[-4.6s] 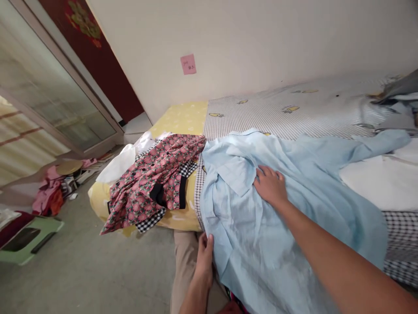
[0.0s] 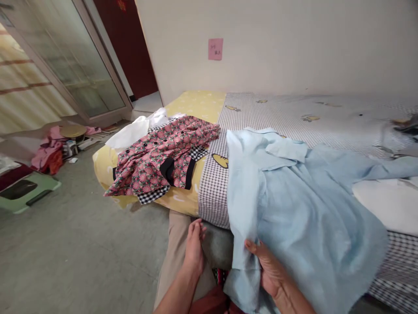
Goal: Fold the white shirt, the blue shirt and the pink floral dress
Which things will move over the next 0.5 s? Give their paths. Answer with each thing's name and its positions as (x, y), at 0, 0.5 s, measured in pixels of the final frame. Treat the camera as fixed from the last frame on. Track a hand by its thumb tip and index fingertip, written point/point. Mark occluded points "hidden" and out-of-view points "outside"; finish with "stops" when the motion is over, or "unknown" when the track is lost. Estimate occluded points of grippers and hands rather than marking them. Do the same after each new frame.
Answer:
left hand: (197, 222)/(203, 222) (222, 224)/(251, 244)
right hand: (245, 237)/(237, 228) (234, 238)/(231, 228)

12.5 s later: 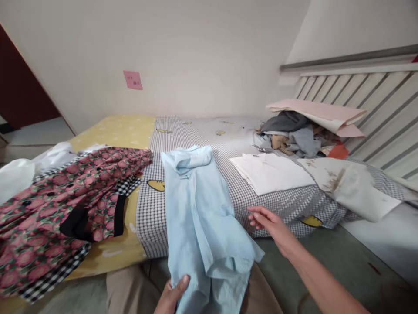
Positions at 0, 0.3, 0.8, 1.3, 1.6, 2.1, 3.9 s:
left hand: (187, 273)/(193, 272) (188, 276)/(193, 272) (189, 276)/(195, 275) (188, 279)/(196, 276) (190, 273)/(197, 278) (187, 268)/(174, 253) (178, 251)/(172, 254)
right hand: (251, 211)/(247, 210) (254, 255)/(246, 230) (264, 269)/(252, 263) (243, 275)/(223, 254) (247, 243)/(246, 244) (246, 266)/(237, 256) (252, 238)/(250, 227)

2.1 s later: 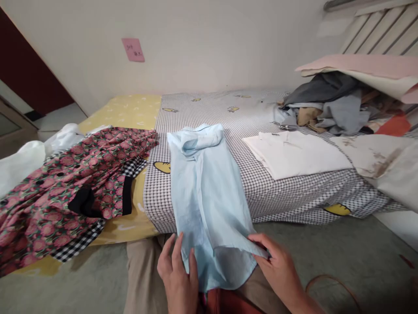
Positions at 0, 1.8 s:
left hand: (192, 248)/(180, 233) (186, 230)/(181, 230)
right hand: (254, 252)/(245, 241) (264, 226)/(261, 213)

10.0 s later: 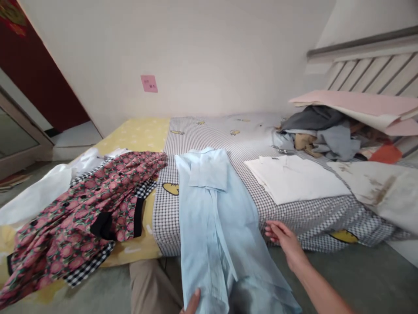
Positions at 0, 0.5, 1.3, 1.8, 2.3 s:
light blue shirt: hidden (221, 230) (212, 196) stops
right hand: (266, 221)/(265, 222) (276, 271)/(270, 270) (248, 184)/(237, 187) (208, 193)/(203, 186) (213, 190)/(209, 185)

